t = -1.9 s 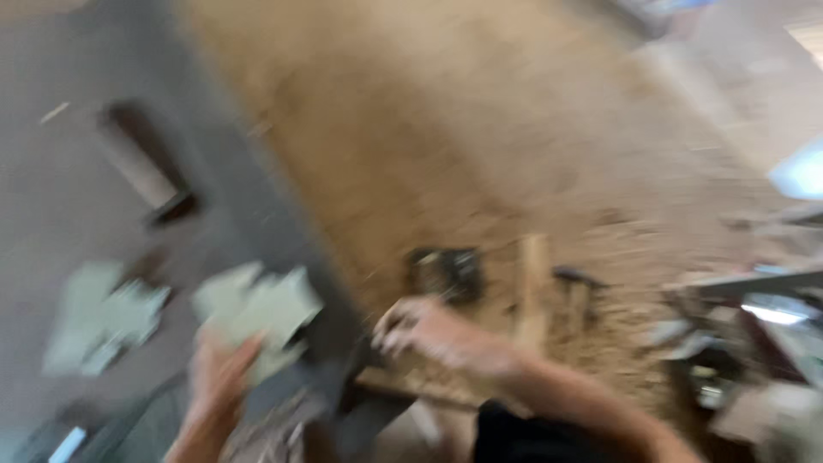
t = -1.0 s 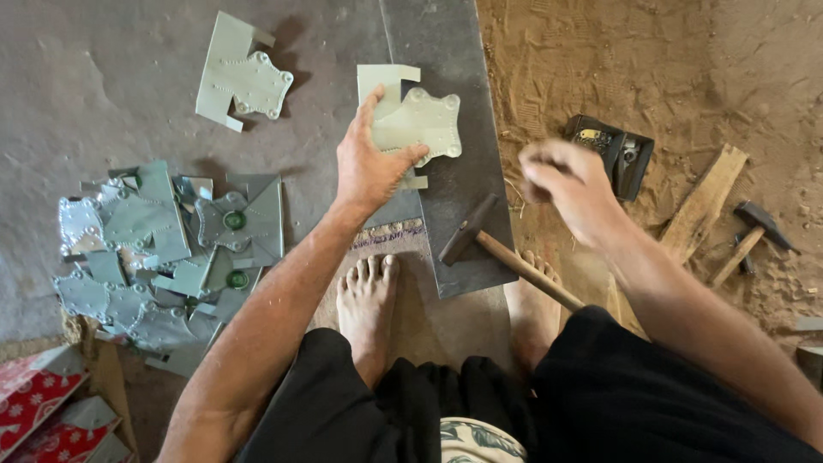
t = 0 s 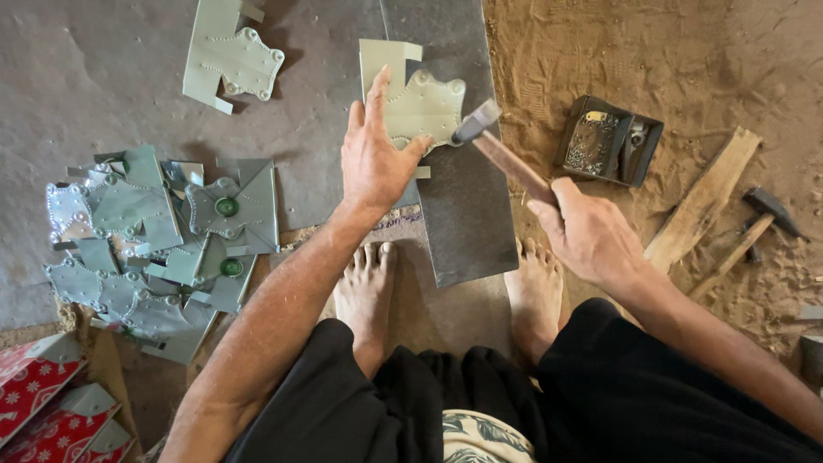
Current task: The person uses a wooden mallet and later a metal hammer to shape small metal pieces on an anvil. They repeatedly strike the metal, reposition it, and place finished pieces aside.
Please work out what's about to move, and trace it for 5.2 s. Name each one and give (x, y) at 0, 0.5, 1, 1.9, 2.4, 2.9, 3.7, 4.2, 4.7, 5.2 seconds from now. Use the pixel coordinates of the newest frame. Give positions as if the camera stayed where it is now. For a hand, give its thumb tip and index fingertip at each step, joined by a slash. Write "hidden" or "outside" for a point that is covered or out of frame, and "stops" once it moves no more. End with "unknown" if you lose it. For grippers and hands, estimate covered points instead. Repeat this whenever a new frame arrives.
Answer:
wooden-handled metal hammer: (509, 162) (509, 155) (504, 155) (575, 141) (490, 242) (493, 248) (493, 248) (493, 248) (495, 238) (513, 167)
pale green notched metal plate: (409, 108) (411, 107) (412, 104) (414, 102) (453, 104) (430, 123) (368, 93) (403, 94) (423, 115) (423, 113)
left hand: (427, 144)/(381, 66) (427, 143)/(383, 65) (426, 139)/(382, 61) (426, 139)/(386, 61) (405, 110)/(447, 45) (408, 150)/(405, 148) (349, 102)/(359, 102) (408, 101)/(399, 92) (427, 126)/(412, 118) (430, 126)/(406, 119)
right hand: (540, 208)/(556, 207) (537, 202)/(556, 197) (539, 199)/(555, 198) (574, 194)/(574, 199) (524, 259)/(531, 276) (546, 192)/(534, 188) (456, 144)/(455, 141) (486, 137)/(492, 136) (527, 266)/(555, 261) (536, 209)/(545, 192)

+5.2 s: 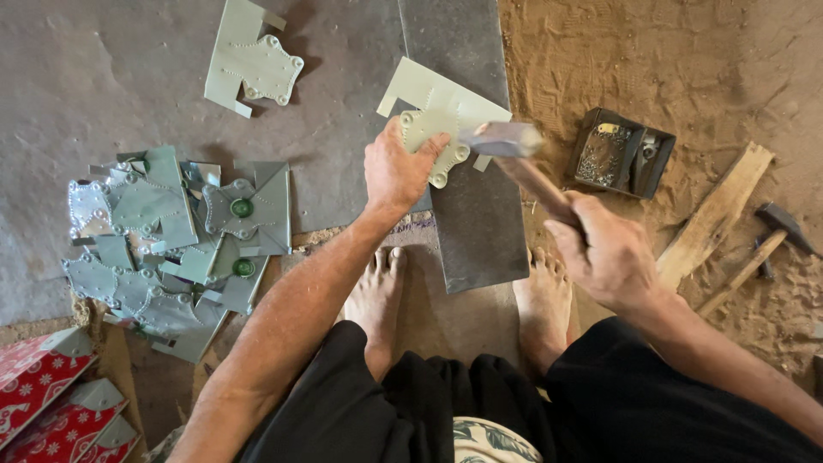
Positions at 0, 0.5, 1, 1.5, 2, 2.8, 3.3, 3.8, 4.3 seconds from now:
wooden-handled metal hammer: (530, 177) (512, 175) (517, 179) (523, 173) (507, 253) (507, 253) (507, 253) (506, 240) (507, 179)
pale green notched metal plate: (440, 121) (445, 117) (448, 118) (451, 118) (442, 125) (425, 78) (425, 94) (435, 111) (436, 110)
left hand: (446, 134)/(422, 127) (448, 137)/(420, 128) (450, 138)/(421, 132) (449, 141)/(420, 134) (422, 151)/(420, 163) (429, 118)/(427, 135) (433, 139)/(428, 152) (435, 152)/(427, 143) (435, 148)/(428, 143)
right hand: (552, 220)/(561, 203) (548, 221)/(562, 208) (555, 222)/(564, 210) (549, 218)/(549, 198) (575, 226)/(555, 215) (478, 158)/(479, 147) (507, 152)/(518, 159) (541, 270)/(568, 266) (543, 223)/(568, 227)

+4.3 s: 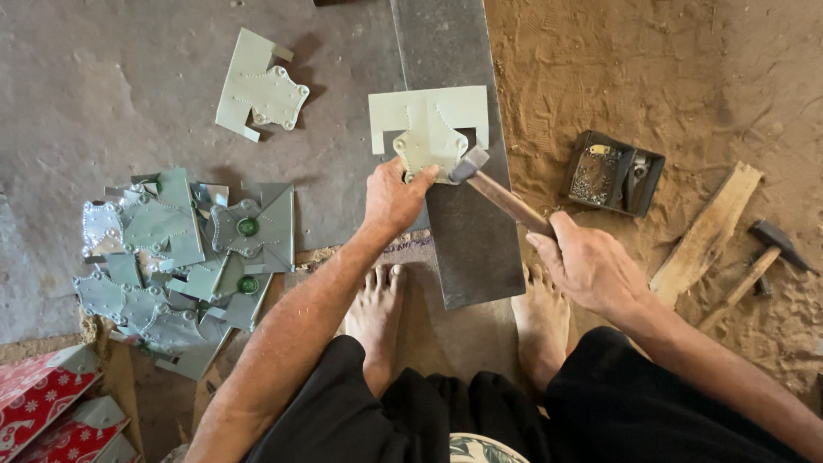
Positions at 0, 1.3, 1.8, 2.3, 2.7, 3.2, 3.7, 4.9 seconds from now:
wooden-handled metal hammer: (502, 197) (506, 242) (503, 258) (503, 258) (503, 258) (503, 258) (505, 257) (487, 197)
pale green notched metal plate: (430, 132) (264, 75) (271, 88) stops
pale green notched metal plate: (255, 226) (255, 226) (266, 215) (222, 141) (272, 130) (345, 117) (424, 141) (426, 146)
left hand: (433, 168)/(427, 163) (315, 109)/(323, 134) (288, 245)/(240, 197) (179, 158)/(197, 151) (258, 155)/(276, 153) (343, 141)/(345, 130) (431, 161)/(422, 147) (432, 169)/(421, 162)
right hand: (538, 240)/(563, 243) (532, 271)/(544, 275) (526, 274)/(511, 274) (484, 189)/(481, 185) (452, 168)/(451, 167) (438, 179)/(442, 170) (517, 300)/(544, 289) (523, 238)/(537, 232)

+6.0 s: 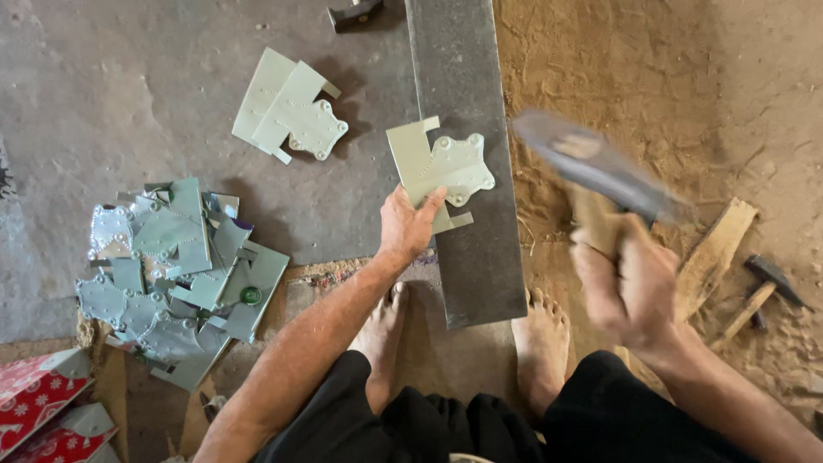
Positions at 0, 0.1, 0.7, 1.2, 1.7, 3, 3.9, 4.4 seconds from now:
wooden-handled metal hammer: (597, 206) (652, 264) (519, 295) (519, 295) (519, 295) (516, 223) (520, 222) (521, 231)
pale green notched metal plate: (438, 170) (438, 171) (419, 169) (425, 176) (419, 157) (432, 169) stops
left hand: (443, 192)/(431, 187) (442, 190)/(430, 187) (408, 192)/(369, 138) (436, 197)/(396, 148) (432, 184)/(379, 131) (444, 201)/(396, 136) (445, 202)/(403, 135) (445, 201)/(403, 136)
right hand: (585, 263)/(592, 262) (573, 267)/(574, 268) (576, 271)/(558, 259) (522, 209)/(517, 213) (467, 195)/(467, 191) (542, 268)/(556, 268) (542, 265)/(560, 259) (539, 262)/(553, 247)

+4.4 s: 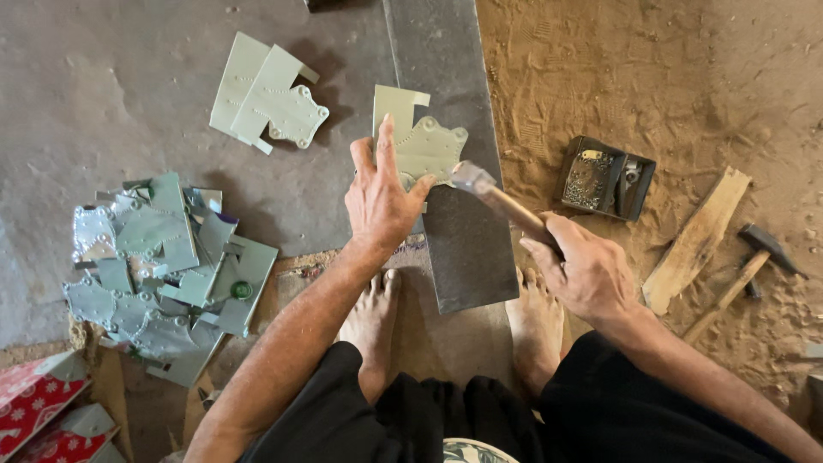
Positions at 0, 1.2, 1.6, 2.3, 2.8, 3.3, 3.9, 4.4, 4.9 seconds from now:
wooden-handled metal hammer: (507, 207) (499, 283) (499, 283) (499, 283) (499, 283) (505, 265) (506, 206) (523, 206) (530, 184)
pale green notched metal plate: (418, 149) (459, 145) (413, 181) (383, 150) (428, 151) (429, 161) (431, 157) stops
left hand: (430, 181)/(383, 115) (432, 168)/(382, 97) (388, 207)/(398, 184) (372, 159)/(379, 158) (430, 162)/(421, 154) (434, 173)/(415, 166) stops
right hand: (525, 238)/(539, 222) (532, 278)/(528, 269) (548, 237)/(537, 233) (449, 186)/(452, 182) (537, 226)/(522, 223) (536, 293)/(556, 292) (538, 246)/(555, 242) (540, 242)/(552, 237) (559, 240)/(555, 249)

